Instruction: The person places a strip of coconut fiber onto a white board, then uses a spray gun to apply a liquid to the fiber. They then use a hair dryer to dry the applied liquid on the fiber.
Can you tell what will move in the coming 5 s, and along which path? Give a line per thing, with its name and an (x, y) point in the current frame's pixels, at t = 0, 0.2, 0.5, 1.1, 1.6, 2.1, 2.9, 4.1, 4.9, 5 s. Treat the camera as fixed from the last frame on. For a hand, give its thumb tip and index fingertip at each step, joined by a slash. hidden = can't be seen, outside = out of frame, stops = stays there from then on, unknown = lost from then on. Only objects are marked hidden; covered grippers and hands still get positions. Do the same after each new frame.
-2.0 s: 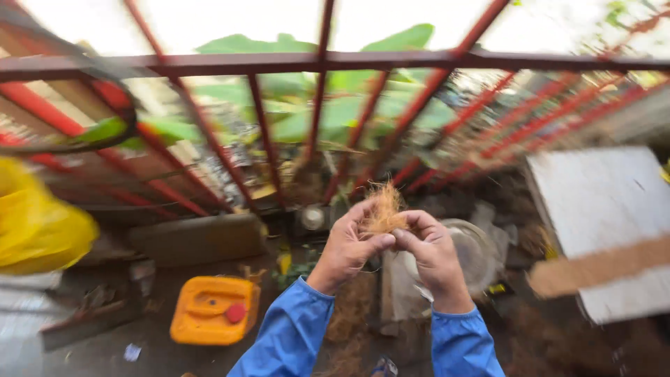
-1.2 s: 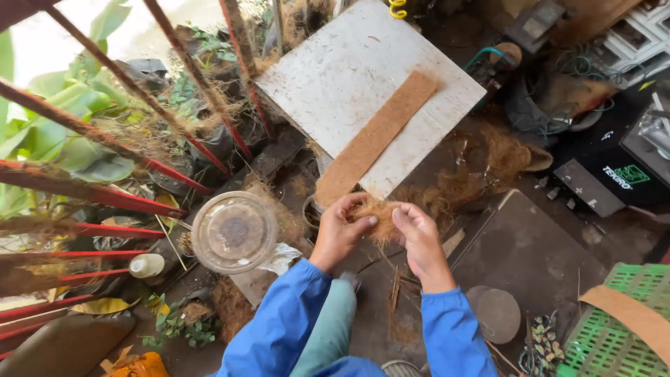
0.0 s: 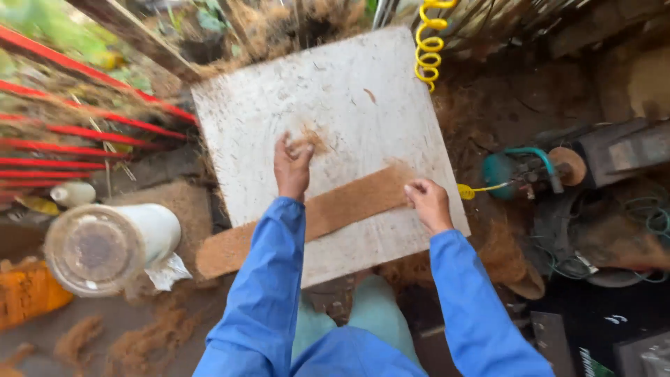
tuft of loose coconut fiber: (312, 140) (320, 134) (320, 134) (320, 134) (320, 134) (323, 129) (365, 156) (337, 126) stops
left hand: (312, 148)/(287, 133) (327, 171)/(306, 152) (403, 207)/(403, 179) (405, 204)/(400, 176) (398, 187)/(400, 165) (329, 149)/(318, 128) (358, 155)/(356, 152) (409, 223)/(404, 193) (425, 218)/(406, 192) (421, 209)/(405, 188)
right hand: (407, 187)/(409, 185) (408, 176)/(411, 174) (405, 169)/(406, 169) (406, 162)/(404, 158) (418, 178)/(423, 170) (399, 162)/(402, 152) (378, 149)/(377, 150) (412, 187)/(414, 183) (402, 164)/(398, 152) (400, 164)/(395, 147)

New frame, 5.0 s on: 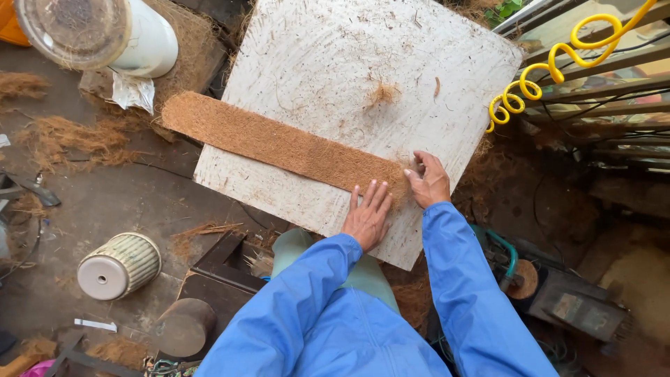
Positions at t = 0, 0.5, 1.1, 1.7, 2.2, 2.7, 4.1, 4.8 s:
long brown coconut fiber strip: (285, 145) (286, 147) (295, 148) (312, 126) (309, 45) (331, 16) outside outside
left hand: (389, 221)/(391, 194) (394, 183)/(393, 155) (402, 158)/(397, 155) (370, 84)/(367, 82) outside outside outside outside
right hand: (405, 172)/(413, 154) (401, 172)/(403, 168) (397, 188)/(411, 163) (436, 122)/(475, 69) outside outside (487, 93)/(508, 55) (487, 103)/(497, 75)

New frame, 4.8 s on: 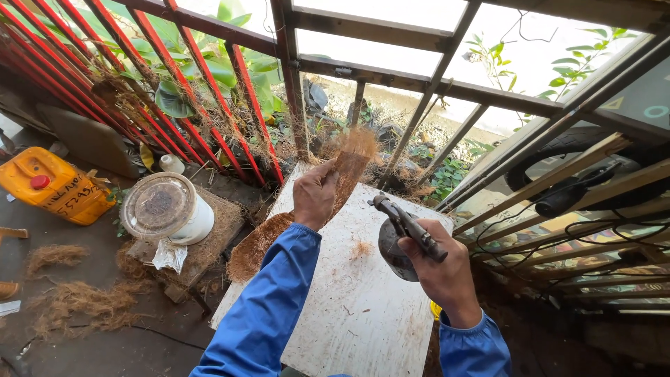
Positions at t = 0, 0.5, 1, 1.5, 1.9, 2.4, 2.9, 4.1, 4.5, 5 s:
long brown coconut fiber strip: (337, 194) (338, 197) (342, 198) (347, 202) (343, 207) (331, 206) (331, 222) (401, 267) (409, 316) (416, 310)
metal spray gun with yellow hose: (405, 237) (424, 232) (418, 235) (410, 240) (425, 236) (488, 154) (470, 100) (475, 109) stops
left hand: (337, 174)/(333, 160) (333, 178)/(335, 166) (339, 182)/(340, 171) (346, 189)/(345, 177) (340, 194)/(343, 183) (322, 193)/(327, 184) (313, 200)/(319, 178) (370, 221)/(398, 223) (397, 291)/(400, 261) (409, 282)/(410, 258)
right hand: (404, 240)/(409, 229) (422, 221)/(431, 215) (415, 231)/(422, 225) (402, 238)/(411, 231) (420, 229)/(430, 223) (511, 141)/(519, 141) (504, 78)/(495, 74) (426, 294)/(428, 287) (430, 341)/(430, 333) (564, 304)/(543, 294)

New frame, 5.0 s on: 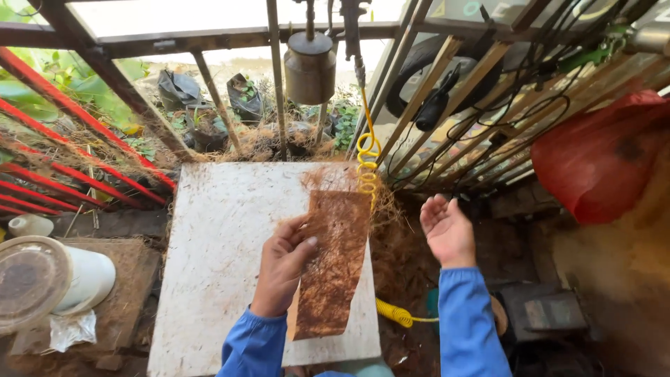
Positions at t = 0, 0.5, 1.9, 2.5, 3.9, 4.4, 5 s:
long brown coconut fiber strip: (332, 262) (352, 238) (318, 261) (281, 291) (272, 309) stops
black hair dryer: (434, 105) (436, 104) (402, 214) (327, 261) (311, 278) (314, 260) (316, 260)
left hand: (316, 240)/(311, 216) (332, 237)/(320, 222) (293, 252)/(277, 232) (253, 277)/(238, 256) (245, 294)/(226, 259) (250, 299)/(232, 263) (252, 298)/(232, 262)
right hand: (454, 199)/(438, 198) (463, 90)/(436, 97) (426, 269)/(409, 243) (368, 320)/(350, 288) (356, 326)/(335, 292) (358, 314)/(340, 286) (360, 310)/(340, 284)

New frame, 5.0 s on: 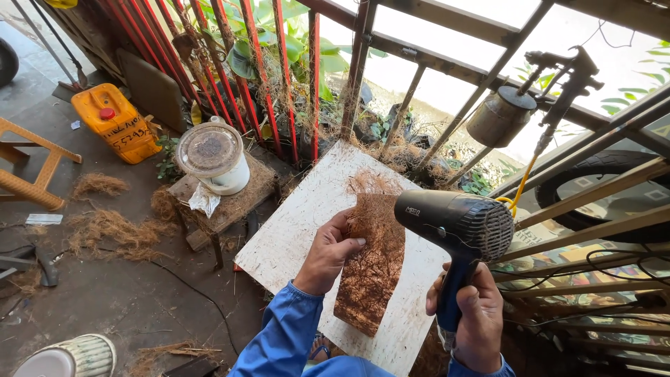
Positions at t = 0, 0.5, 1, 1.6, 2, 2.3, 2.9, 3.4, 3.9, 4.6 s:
long brown coconut fiber strip: (372, 263) (374, 264) (376, 265) (376, 262) (381, 269) (380, 260) (369, 233) (389, 244) (408, 247) (417, 222)
black hair dryer: (455, 230) (457, 228) (441, 234) (476, 229) (454, 235) (514, 234) (492, 225) (472, 228) (442, 218) (461, 203)
left hand: (364, 241)/(366, 208) (369, 242)/(372, 209) (373, 240)/(376, 211) (370, 232)/(369, 208) (380, 234)/(383, 211) (370, 234)/(382, 224) (381, 193)/(397, 188) (416, 210)/(405, 184) (401, 197)/(399, 186) (382, 218)/(398, 207)
right hand: (467, 289)/(447, 271) (470, 287)/(449, 267) (458, 292)/(439, 270) (491, 288)/(466, 268) (475, 297)/(452, 274) (540, 302)/(505, 272) (526, 286)/(483, 265) (509, 283)/(468, 265) (470, 265)/(443, 252) (486, 246)/(451, 235)

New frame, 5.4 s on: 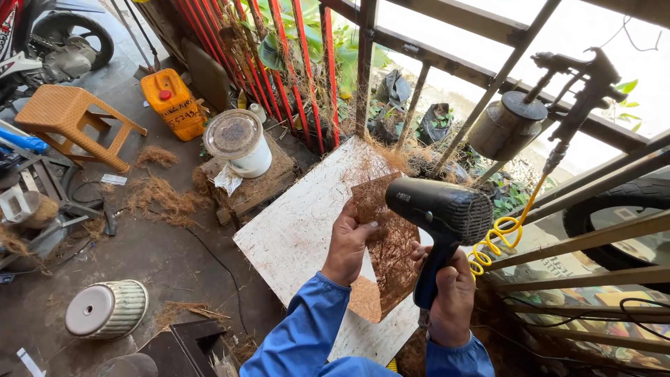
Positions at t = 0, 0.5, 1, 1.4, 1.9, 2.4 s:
long brown coconut fiber strip: (389, 246) (398, 252) (430, 257) (439, 257) (465, 279) (458, 268)
black hair dryer: (440, 215) (518, 226) outside outside outside (641, 238)
left hand: (378, 222)/(374, 199) (388, 235)/(387, 209) (419, 242)/(419, 218) (426, 259)/(424, 228) (459, 287)/(453, 259) (447, 272)/(441, 242)
right hand: (450, 272)/(428, 255) (499, 270)/(485, 252) (660, 289)/(666, 283) outside outside (656, 250)/(637, 238)

